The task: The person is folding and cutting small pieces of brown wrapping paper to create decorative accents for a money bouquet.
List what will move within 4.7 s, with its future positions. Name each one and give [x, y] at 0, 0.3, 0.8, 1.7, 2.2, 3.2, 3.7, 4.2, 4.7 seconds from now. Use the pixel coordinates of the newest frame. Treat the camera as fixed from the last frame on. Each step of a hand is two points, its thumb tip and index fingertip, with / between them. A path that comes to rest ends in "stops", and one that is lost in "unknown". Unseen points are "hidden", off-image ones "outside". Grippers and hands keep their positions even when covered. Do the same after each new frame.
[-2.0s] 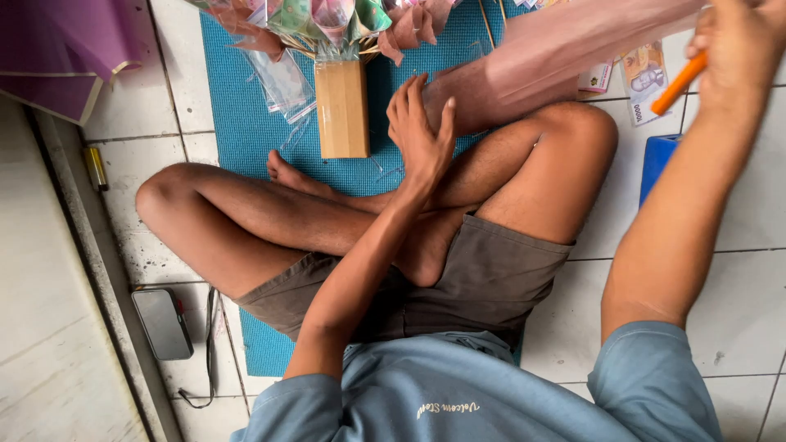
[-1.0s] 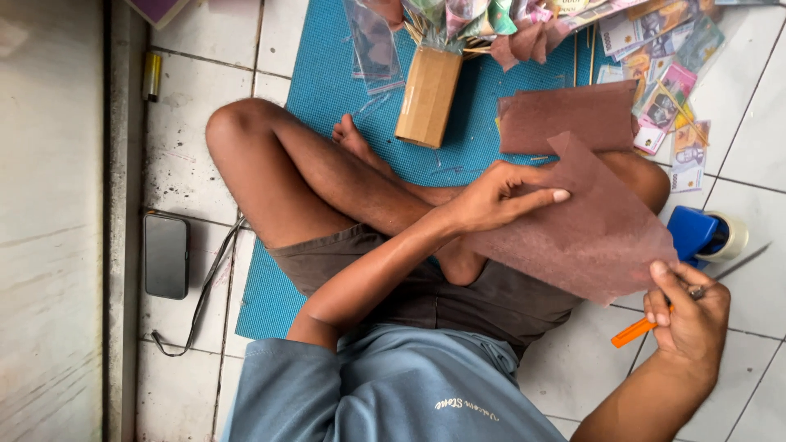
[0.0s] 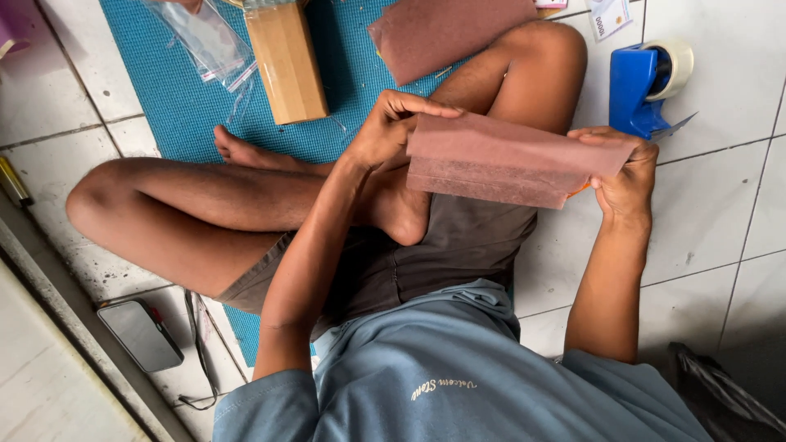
orange utility knife: [629, 157] [607, 167] [625, 159] [638, 162] [630, 157] [626, 165] [632, 169] [618, 169] [616, 170]
brown wrapping paper sheet: [510, 162] [499, 165] [527, 171] [546, 130] [548, 119] [539, 126] [552, 117] [544, 112] [539, 129]
left hand: [441, 121]/[456, 114] [425, 120]/[460, 120] [482, 126]/[524, 141] [514, 143]/[514, 127] [495, 167]/[487, 148] [485, 139]/[488, 133] [491, 146]/[497, 144] [483, 140]/[490, 146] [476, 138]/[476, 149]
right hand: [592, 176]/[585, 144] [584, 165]/[579, 164] [561, 159]/[564, 123] [581, 140]/[591, 148] [578, 136]/[590, 150] [561, 157]/[575, 156] [569, 156]/[581, 154] [550, 166]/[572, 159] [558, 159]/[571, 164]

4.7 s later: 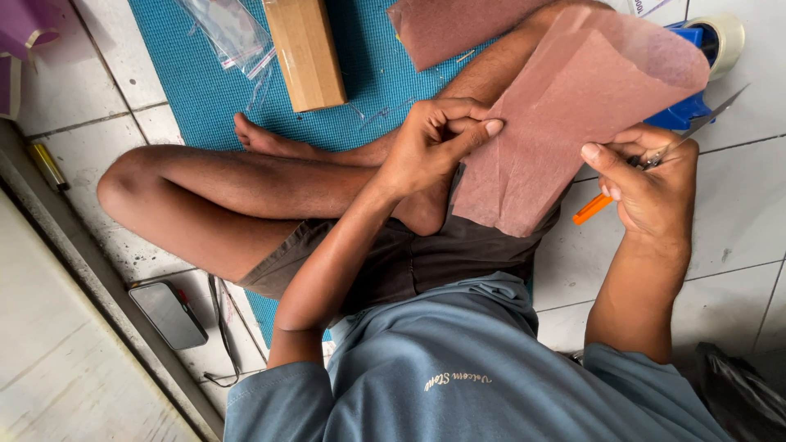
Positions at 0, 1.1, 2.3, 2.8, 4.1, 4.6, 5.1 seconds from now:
orange utility knife: [651, 161] [667, 174] [612, 207] [589, 228] [574, 210] [569, 213] [568, 226]
brown wrapping paper sheet: [567, 117] [537, 166] [528, 146] [527, 137] [532, 136] [531, 138] [536, 122]
left hand: [500, 126]/[499, 138] [532, 117]/[545, 111] [523, 188]/[527, 148] [506, 168]/[477, 131] [495, 171]/[492, 120] [506, 153]/[486, 135] [509, 138]/[485, 126]
right hand: [588, 148]/[601, 154] [617, 170]/[601, 157] [575, 196]/[563, 179] [567, 199]/[564, 178] [552, 175]/[545, 170] [550, 180]/[542, 173] [588, 217]/[553, 216]

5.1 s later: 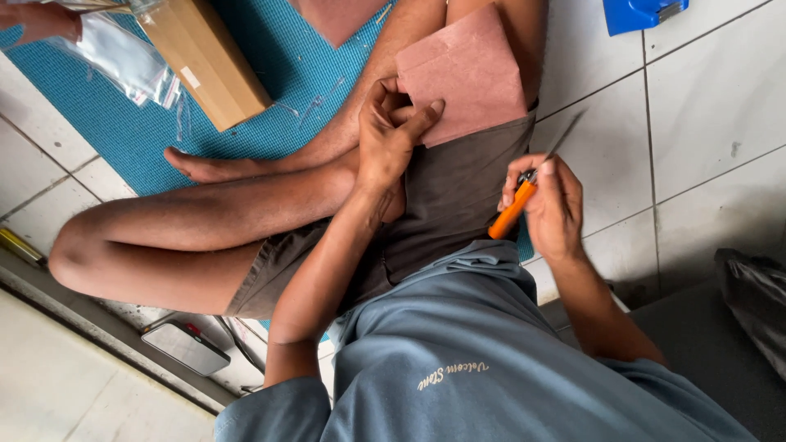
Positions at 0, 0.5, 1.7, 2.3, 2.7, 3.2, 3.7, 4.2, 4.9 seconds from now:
orange utility knife: [531, 180] [527, 190] [510, 200] [511, 195] [515, 192] [511, 185] [509, 181] [498, 137] [496, 134]
brown wrapping paper sheet: [464, 76] [471, 85] [457, 122] [466, 125] [464, 126] [464, 127] [460, 127] stops
left hand: [439, 103]/[412, 95] [447, 110]/[420, 103] [464, 164]/[464, 164] [482, 146]/[482, 101] [489, 147]/[475, 95] [488, 149]/[474, 97] [489, 150]/[475, 97] [489, 149]/[474, 97] [489, 148]/[468, 90]
right hand: [548, 166]/[514, 172] [521, 172]/[506, 194] [508, 173]/[502, 141] [508, 167]/[524, 122] [512, 172]/[534, 121] [511, 161]/[530, 110] [510, 157]/[531, 106] [499, 125]/[511, 67] [498, 119]/[505, 61]

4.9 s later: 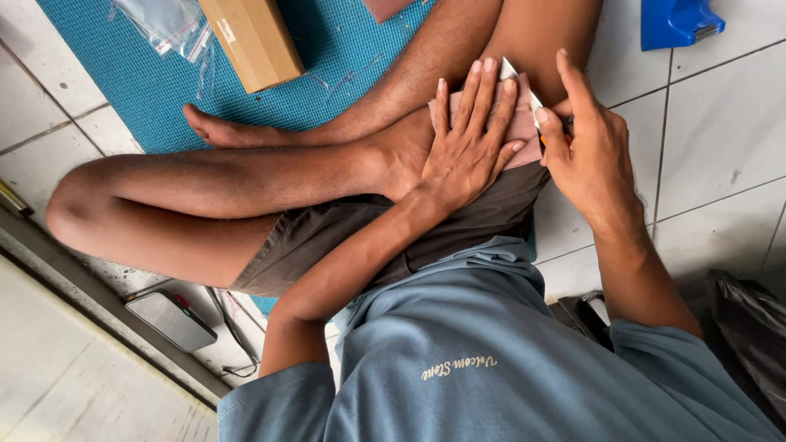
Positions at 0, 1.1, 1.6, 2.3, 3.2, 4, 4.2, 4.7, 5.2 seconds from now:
orange utility knife: [540, 128] [580, 153] [582, 125] [568, 93] outside [438, 147] [438, 149] [450, 171] [460, 175]
brown wrapping paper sheet: [494, 120] [488, 127] [485, 112] [473, 78] [289, 108] [424, 57] [423, 63] [412, 97] [415, 110]
left hand: [523, 143]/[512, 82] [481, 120]/[461, 62] [457, 106]/[449, 84] [504, 126]/[494, 92] [274, 132]/[279, 118] [397, 104]/[401, 108] [391, 126]/[392, 134] [407, 151]/[409, 158] [415, 163]/[417, 168]
right hand: [545, 112]/[561, 55] [530, 156]/[539, 123] [540, 126]/[541, 103] [519, 101]/[500, 76] outside [418, 141]/[425, 123] [422, 139]/[427, 129] [434, 145]/[435, 147] [462, 145]/[442, 148]

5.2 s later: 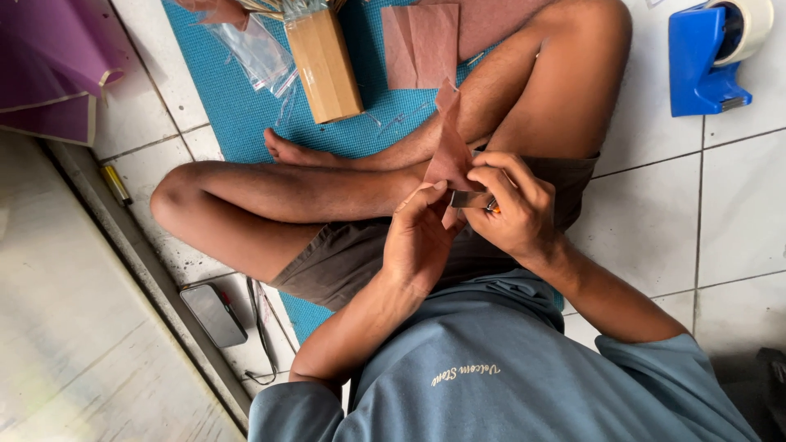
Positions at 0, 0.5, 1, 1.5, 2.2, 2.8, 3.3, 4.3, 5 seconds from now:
orange utility knife: [481, 201] [607, 187] [591, 270] [575, 282] [582, 285] [571, 265] [575, 240] [579, 229] [587, 177]
brown wrapping paper sheet: [450, 145] [547, 164] stops
left hand: [445, 188]/[446, 191] [549, 190]/[563, 176] [544, 182]/[559, 165] [547, 180]/[563, 160] [553, 192]/[566, 165] [555, 198]/[569, 167] [556, 199]/[569, 150] stops
right hand: [485, 177]/[468, 177] [571, 174]/[579, 174] [592, 248]/[571, 259] [575, 264]/[563, 284] [581, 264]/[568, 284] [573, 237]/[558, 253] [574, 210]/[567, 229] [586, 201]/[575, 220] [595, 153]/[594, 178]

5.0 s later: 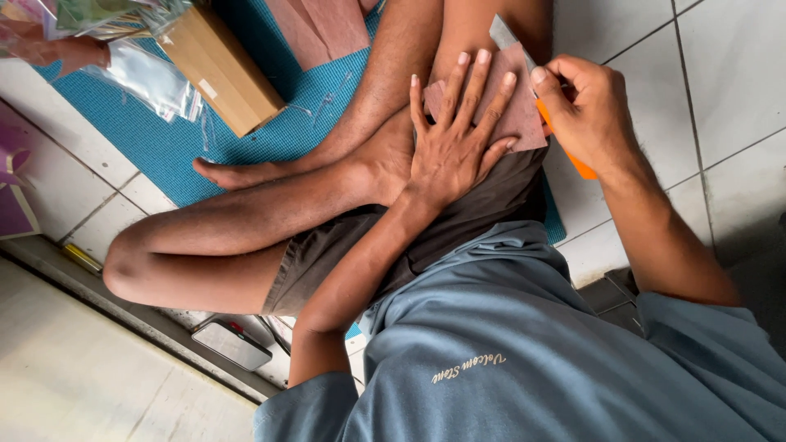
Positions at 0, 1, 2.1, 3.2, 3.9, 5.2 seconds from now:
orange utility knife: [542, 101] [499, 22] outside outside stops
brown wrapping paper sheet: [496, 101] [429, 81] [285, 113] [275, 39] outside [292, 37]
left hand: [518, 138]/[511, 77] outside [278, 110]/[287, 104] [275, 66]/[217, 30] [253, 53]/[248, 51] [303, 99]/[280, 94]
right hand: [540, 72]/[547, 101] [463, 49]/[475, 34] outside [311, 54]/[319, 40] outside outside

